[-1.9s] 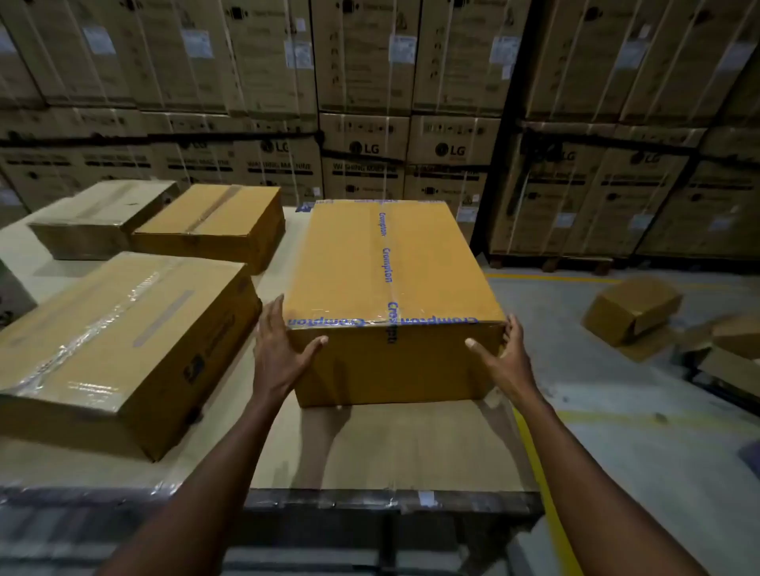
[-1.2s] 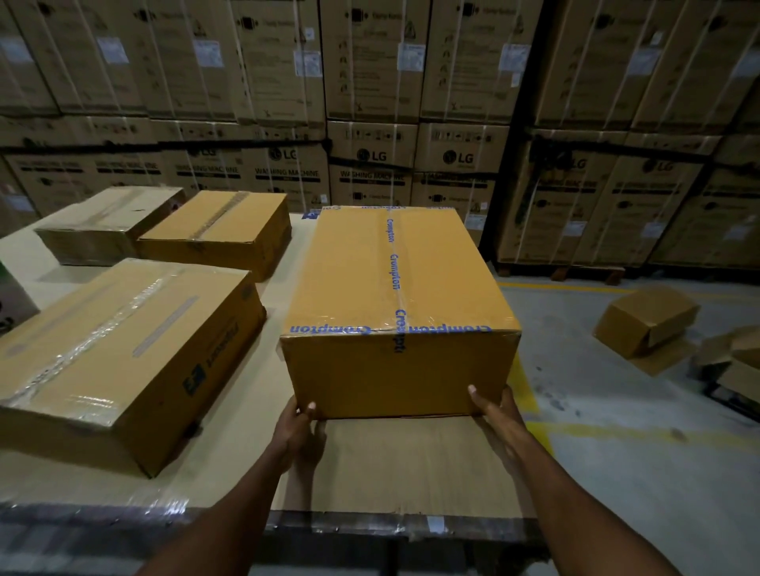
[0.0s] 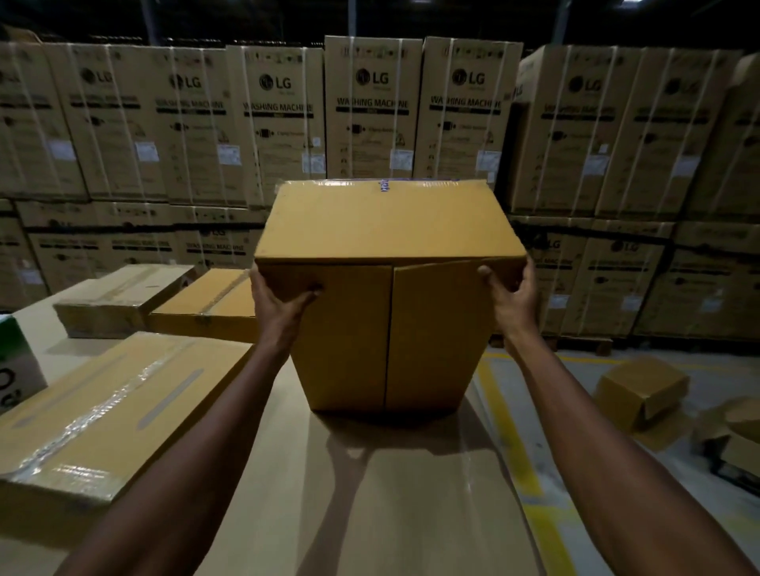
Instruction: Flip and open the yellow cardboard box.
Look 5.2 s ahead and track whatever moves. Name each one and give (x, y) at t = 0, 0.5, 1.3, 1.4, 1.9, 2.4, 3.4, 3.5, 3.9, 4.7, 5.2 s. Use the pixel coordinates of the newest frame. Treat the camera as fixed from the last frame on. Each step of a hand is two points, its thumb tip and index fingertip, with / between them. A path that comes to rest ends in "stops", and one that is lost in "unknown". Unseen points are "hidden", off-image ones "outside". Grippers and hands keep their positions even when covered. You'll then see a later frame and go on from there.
large yellow cardboard box: (389, 291) (396, 339) (401, 344) (400, 337) (392, 383) (392, 406) (437, 470) (438, 474) (439, 475) (443, 477) (431, 468)
left hand: (322, 289)/(266, 256) (321, 271)/(272, 248) (333, 407)/(303, 393) (328, 401)/(300, 386) (314, 380)/(292, 369) (298, 400)/(290, 400) (315, 482)/(315, 467) (315, 482)/(313, 469) (314, 483)/(302, 467) (341, 470)/(325, 431) (441, 518)/(437, 442)
right hand: (481, 264)/(514, 247) (486, 253)/(528, 240) (459, 394)/(496, 396) (462, 387)/(495, 386) (467, 376)/(484, 371) (482, 410)/(498, 413) (570, 499)/(565, 475) (571, 497)/(567, 475) (573, 496)/(569, 474) (532, 435)/(532, 402) (403, 364)/(416, 361)

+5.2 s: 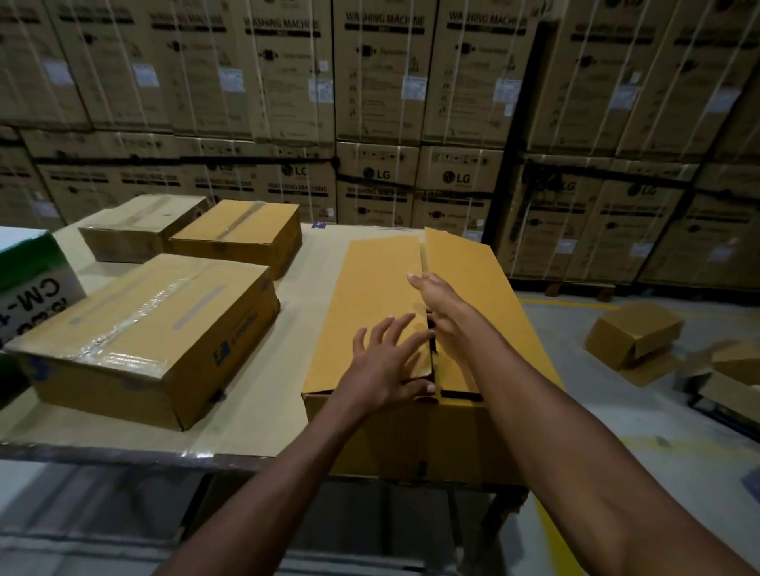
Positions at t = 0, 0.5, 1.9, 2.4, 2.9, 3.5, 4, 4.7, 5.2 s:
large yellow cardboard box: (427, 356) (413, 343) (416, 347) (441, 350) (432, 360) (429, 354) (428, 358) (430, 356) (450, 385)
left hand: (433, 385)/(433, 331) (305, 300)/(307, 260) (458, 323)/(462, 318) (589, 335)/(590, 324) (584, 396)/(565, 405) (407, 327)/(394, 313) (409, 306)/(396, 294) (390, 301)/(386, 300) (401, 257)/(368, 291)
right hand: (407, 273)/(420, 274) (333, 225)/(330, 220) (443, 300)/(436, 295) (587, 259)/(579, 242) (556, 347)/(563, 355) (482, 326)/(484, 314) (470, 295)/(470, 287) (488, 296)/(487, 304) (535, 286)/(534, 300)

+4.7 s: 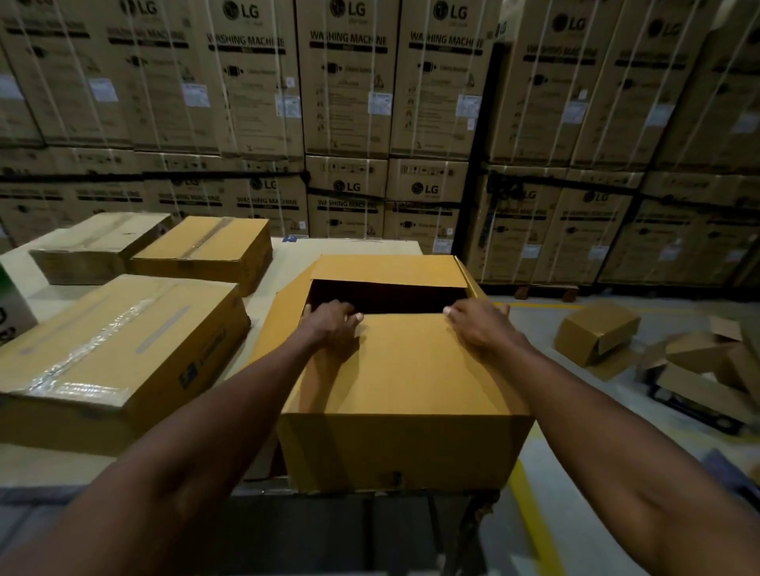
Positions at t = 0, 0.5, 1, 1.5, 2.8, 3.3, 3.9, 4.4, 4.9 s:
large yellow cardboard box: (398, 366) (410, 389) (410, 400) (401, 385) (393, 355) (394, 342) (394, 349) (393, 363) (393, 363)
left hand: (358, 314)/(354, 313) (361, 273)/(331, 307) (385, 434)/(369, 442) (386, 407)/(366, 421) (353, 260)/(345, 227) (351, 268)/(346, 241) (356, 272)/(350, 256) (354, 314)/(345, 302) (333, 364)/(329, 352)
right hand: (450, 306)/(450, 313) (489, 295)/(490, 308) (464, 420)/(465, 426) (432, 400)/(445, 416) (404, 265)/(408, 228) (403, 265)/(405, 236) (403, 277)/(406, 254) (388, 319)/(396, 295) (380, 358)/(385, 338)

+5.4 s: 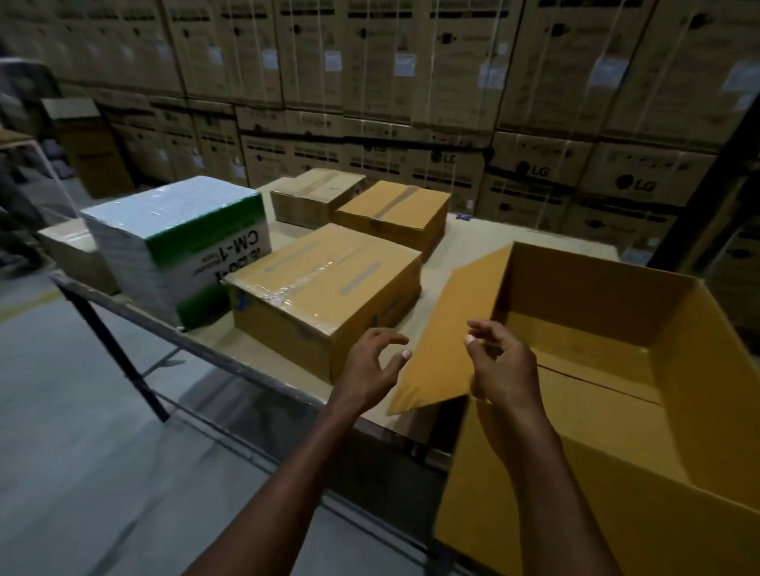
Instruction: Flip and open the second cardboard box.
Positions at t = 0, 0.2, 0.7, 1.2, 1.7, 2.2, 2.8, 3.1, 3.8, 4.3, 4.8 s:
tan cardboard box with blue logo: (327, 295) (327, 295) (327, 295) (334, 302) (331, 301) (340, 286) (333, 247) (326, 268) (338, 272) (329, 316) (319, 314)
left hand: (407, 351)/(407, 341) (326, 337)/(328, 328) (265, 300)/(268, 289) (260, 289)/(256, 266) (248, 302)/(225, 277) (241, 279)/(237, 260) (241, 205)/(215, 169) (239, 200)/(223, 180) (255, 253)/(239, 234) (272, 276)/(260, 259) (301, 289)/(308, 289)
right hand: (470, 335)/(470, 317) (380, 319)/(379, 306) (316, 320)/(336, 294) (320, 313)/(359, 306) (310, 355)/(344, 346) (339, 320)/(358, 318) (351, 231)/(389, 212) (346, 233)/(388, 217) (333, 285)/(384, 291) (343, 301)/(383, 300) (279, 318)/(309, 299)

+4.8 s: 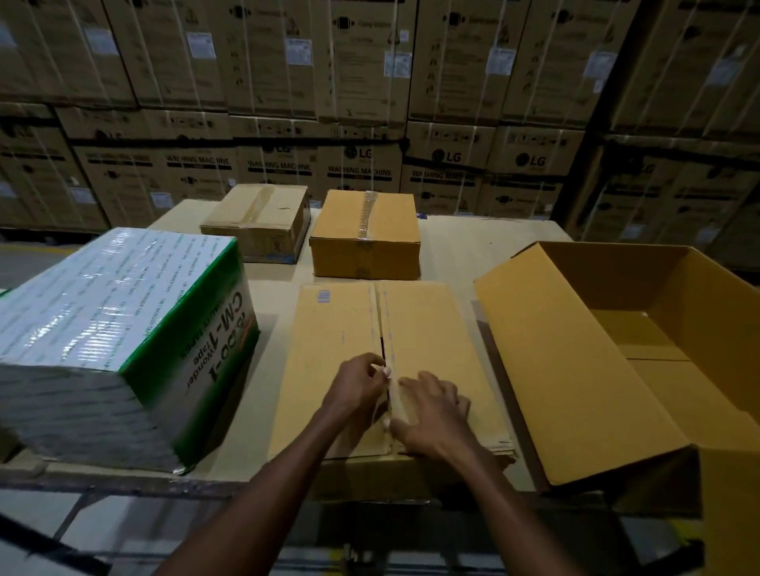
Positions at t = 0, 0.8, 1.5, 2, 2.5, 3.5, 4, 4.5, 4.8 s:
tan cardboard box with blue logo: (386, 382) (390, 382) (391, 386) (387, 382) (382, 391) (385, 389) (387, 381) (398, 396) (397, 429)
left hand: (387, 367)/(384, 362) (498, 319)/(504, 301) (505, 401)/(494, 386) (405, 406)/(400, 388) (321, 354)/(321, 320) (353, 367)/(348, 360) (386, 380)/(379, 368) (381, 336)/(386, 330) (393, 374)/(401, 374)
right hand: (386, 420)/(400, 376) (515, 349)/(507, 335) (527, 402)/(525, 396) (393, 357)/(383, 354) (310, 305)/(296, 299) (362, 355)/(356, 368) (413, 380)/(417, 367) (432, 324)/(430, 328) (435, 351)/(433, 364)

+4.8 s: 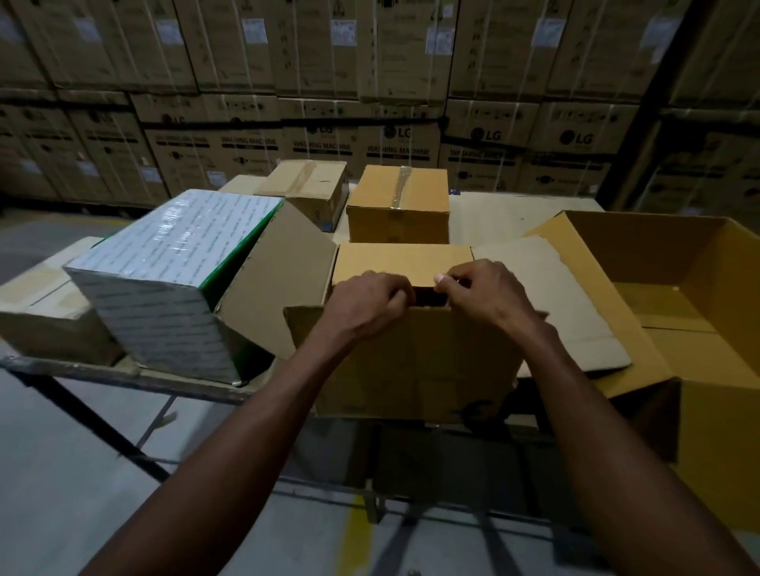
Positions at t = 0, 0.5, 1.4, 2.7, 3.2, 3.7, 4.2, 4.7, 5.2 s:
left hand: (405, 287)/(412, 293) (390, 385)/(397, 385) (387, 304)/(382, 278) (391, 261)/(386, 245) (354, 316)/(350, 312) (324, 347)/(315, 334) (317, 343)/(304, 319) (307, 293)/(302, 278) (331, 255)/(326, 250)
right hand: (440, 273)/(440, 288) (414, 379)/(419, 385) (426, 311)/(429, 282) (430, 268)/(433, 244) (461, 320)/(466, 299) (509, 366)/(516, 341) (530, 358)/(547, 332) (535, 313)/(537, 284) (510, 268)/(513, 255)

